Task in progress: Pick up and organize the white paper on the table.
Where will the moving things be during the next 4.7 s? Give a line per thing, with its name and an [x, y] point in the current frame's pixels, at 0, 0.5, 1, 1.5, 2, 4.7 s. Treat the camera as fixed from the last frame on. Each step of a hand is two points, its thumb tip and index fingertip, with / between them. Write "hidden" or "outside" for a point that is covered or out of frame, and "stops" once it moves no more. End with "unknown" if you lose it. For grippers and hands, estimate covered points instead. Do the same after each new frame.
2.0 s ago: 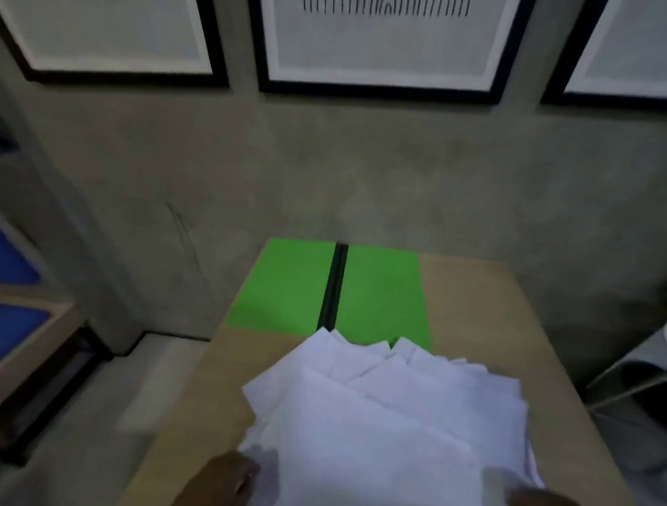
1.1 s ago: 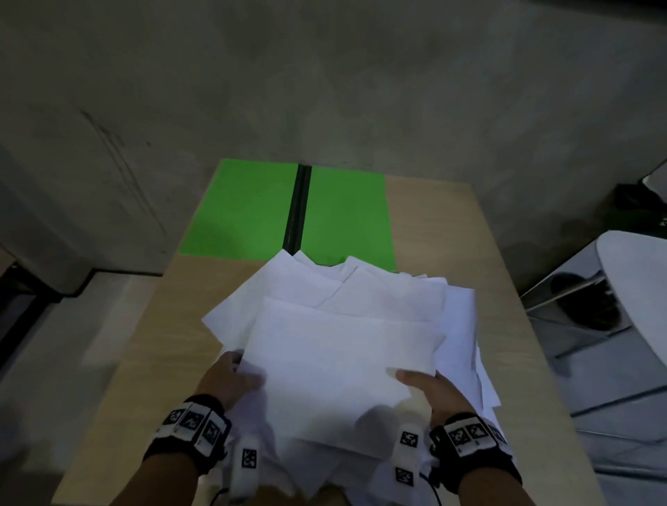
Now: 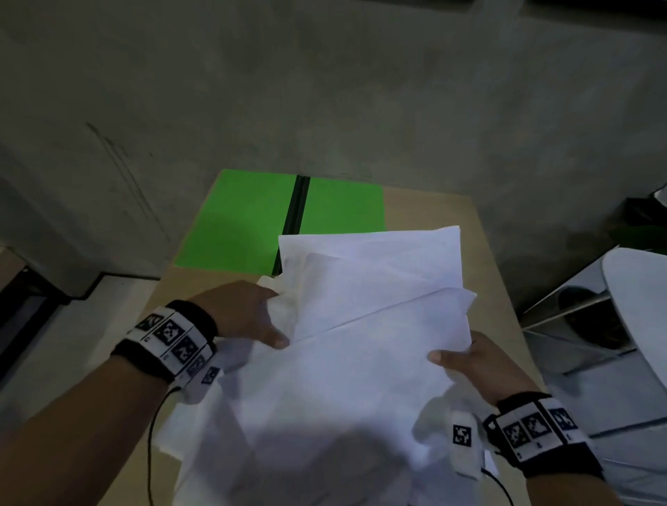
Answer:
stack of white paper: [360, 355] [339, 386] [341, 337] [346, 310] [338, 321] [275, 358]
left hand: [294, 343]/[293, 311] [277, 372]/[274, 345] [244, 359]/[248, 334] [252, 330]/[260, 319] [274, 342]/[269, 313] [225, 336]/[238, 313]
right hand: [426, 352]/[423, 335] [411, 376]/[406, 360] [417, 370]/[419, 350] [447, 351]/[454, 339] [430, 360]/[442, 320] [353, 345]/[355, 344]

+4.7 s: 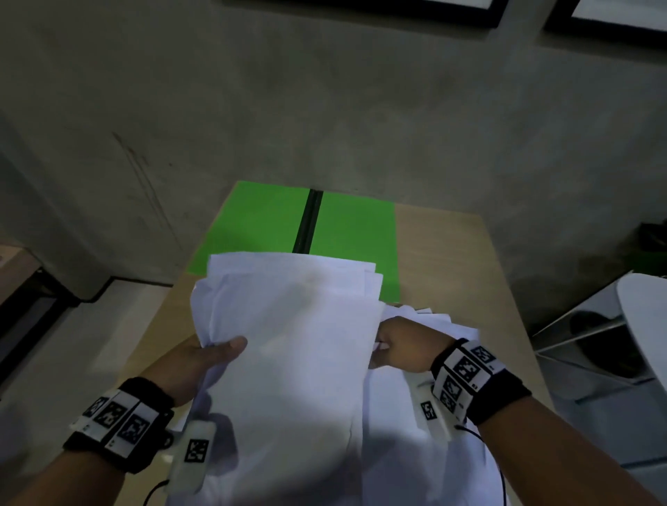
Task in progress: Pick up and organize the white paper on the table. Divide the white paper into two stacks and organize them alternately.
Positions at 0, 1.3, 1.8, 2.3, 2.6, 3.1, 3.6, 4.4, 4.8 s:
stack of white paper: [287, 370] [294, 361] [323, 298] [325, 321] [322, 335] [330, 315] [390, 301] [521, 342] [549, 349]
loose white paper sheets: [422, 428] [422, 428] [422, 428] [422, 428] [422, 428] [422, 428] [422, 428] [320, 407] [314, 409]
left hand: [242, 346]/[252, 323] [239, 329]/[238, 349] [269, 299]/[272, 296] [260, 289]/[244, 253] [227, 260]/[216, 238] [199, 242]/[216, 223] [300, 314]/[292, 310] [273, 338]/[275, 329] [284, 338]/[284, 341]
right hand: [365, 361]/[367, 360] [346, 355]/[362, 342] [375, 329]/[375, 313] [362, 337]/[375, 329] [353, 351]/[370, 323] [370, 343]/[379, 333] [414, 340]/[417, 339] [539, 380]/[546, 377] [577, 393]/[581, 397]

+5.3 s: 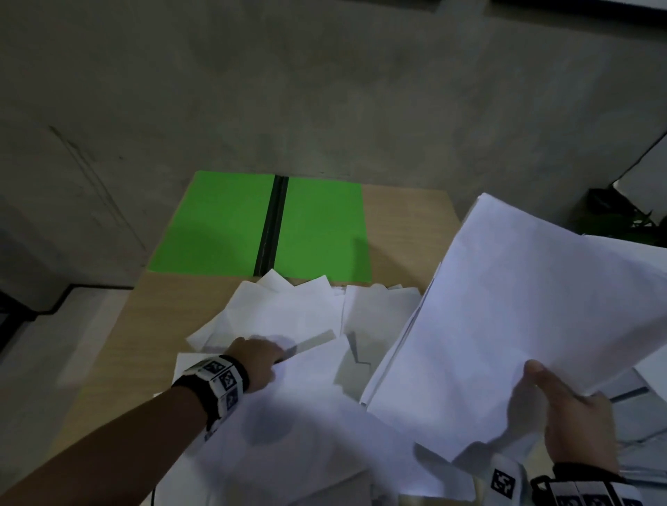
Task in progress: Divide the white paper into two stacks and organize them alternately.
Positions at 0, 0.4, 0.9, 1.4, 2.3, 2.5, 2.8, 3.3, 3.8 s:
stack of white paper: [505, 323] [525, 328] [531, 333] [516, 342] [340, 318] [332, 338] [331, 294] [339, 324] [335, 324]
loose white paper sheets: [297, 396] [306, 376] [321, 377] [330, 371] [190, 483] stops
left hand: [277, 367]/[290, 350] [276, 326]/[269, 330] [346, 356]/[342, 348] [343, 365]/[338, 361] [276, 311]/[270, 305] [291, 314]/[282, 290] [267, 292]/[269, 284] [292, 299]/[286, 288] [297, 335]/[287, 324]
right hand: [531, 361]/[537, 364] [549, 371]/[554, 378] [558, 377]/[551, 380] [539, 383]/[543, 383] [410, 315]/[404, 309] [404, 302]/[378, 293] [374, 320]/[382, 291] [378, 324]/[386, 307] [359, 347]/[370, 323]

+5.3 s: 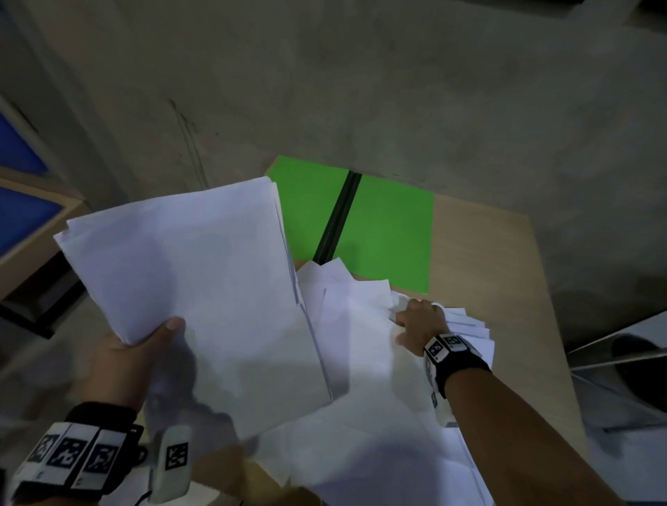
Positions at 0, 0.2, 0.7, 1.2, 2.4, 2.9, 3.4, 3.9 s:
stack of white paper: [203, 303] [207, 307] [230, 295] [237, 301] [349, 311] [352, 310] [355, 321] [357, 314]
loose white paper sheets: [380, 396] [378, 388] [384, 382] [375, 385] [350, 442] stops
left hand: [185, 320]/[167, 300] [182, 323]/[171, 310] [205, 303]/[195, 296] [212, 308]/[208, 303] [283, 293]/[304, 289] [300, 314]/[279, 244] [316, 332]/[308, 308] [285, 221]/[237, 181]
right hand: [402, 334]/[398, 322] [426, 309]/[414, 309] [393, 353]/[408, 335] [383, 376]/[389, 359] [395, 318]/[399, 297] [390, 329]/[398, 304] [376, 354]/[396, 330] [381, 353]/[389, 335]

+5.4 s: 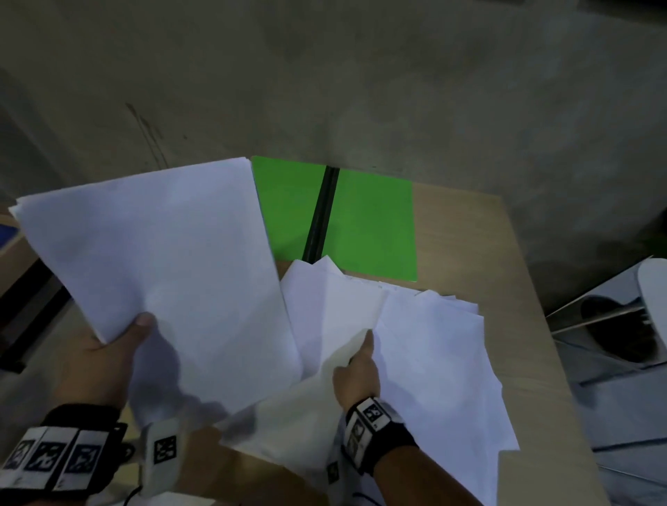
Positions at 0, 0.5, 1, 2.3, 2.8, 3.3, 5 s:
stack of white paper: [172, 287] [196, 291] [225, 296] [350, 317] [383, 237] [359, 309] [215, 309]
loose white paper sheets: [365, 376] [356, 367] [404, 372] [362, 424] [362, 424] [362, 424] [388, 384]
left hand: [153, 307]/[142, 307] [172, 311]/[163, 303] [198, 307]/[189, 300] unknown
right hand: [343, 369]/[375, 330] [366, 357]/[389, 338] [453, 393]/[464, 385] [399, 323]/[402, 293] [410, 312]/[411, 327] [406, 314]/[410, 300] [378, 332]/[377, 325]

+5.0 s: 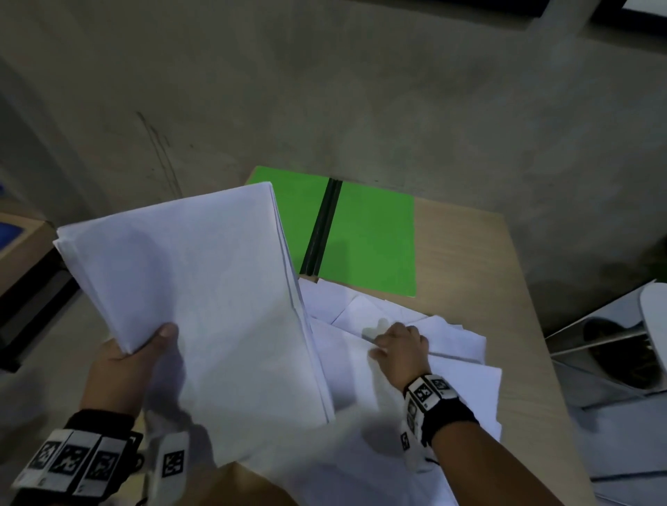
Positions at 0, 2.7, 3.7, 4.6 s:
stack of white paper: [208, 318] [318, 336] [350, 323] [357, 315]
loose white paper sheets: [380, 402] [445, 470] stops
left hand: [171, 327]/[164, 329] [254, 334]/[273, 341] [290, 317]/[303, 314] [303, 309]/[302, 289]
right hand: [373, 347]/[373, 340] [396, 280]/[389, 273] [392, 335]/[392, 316] [493, 304]/[427, 293]

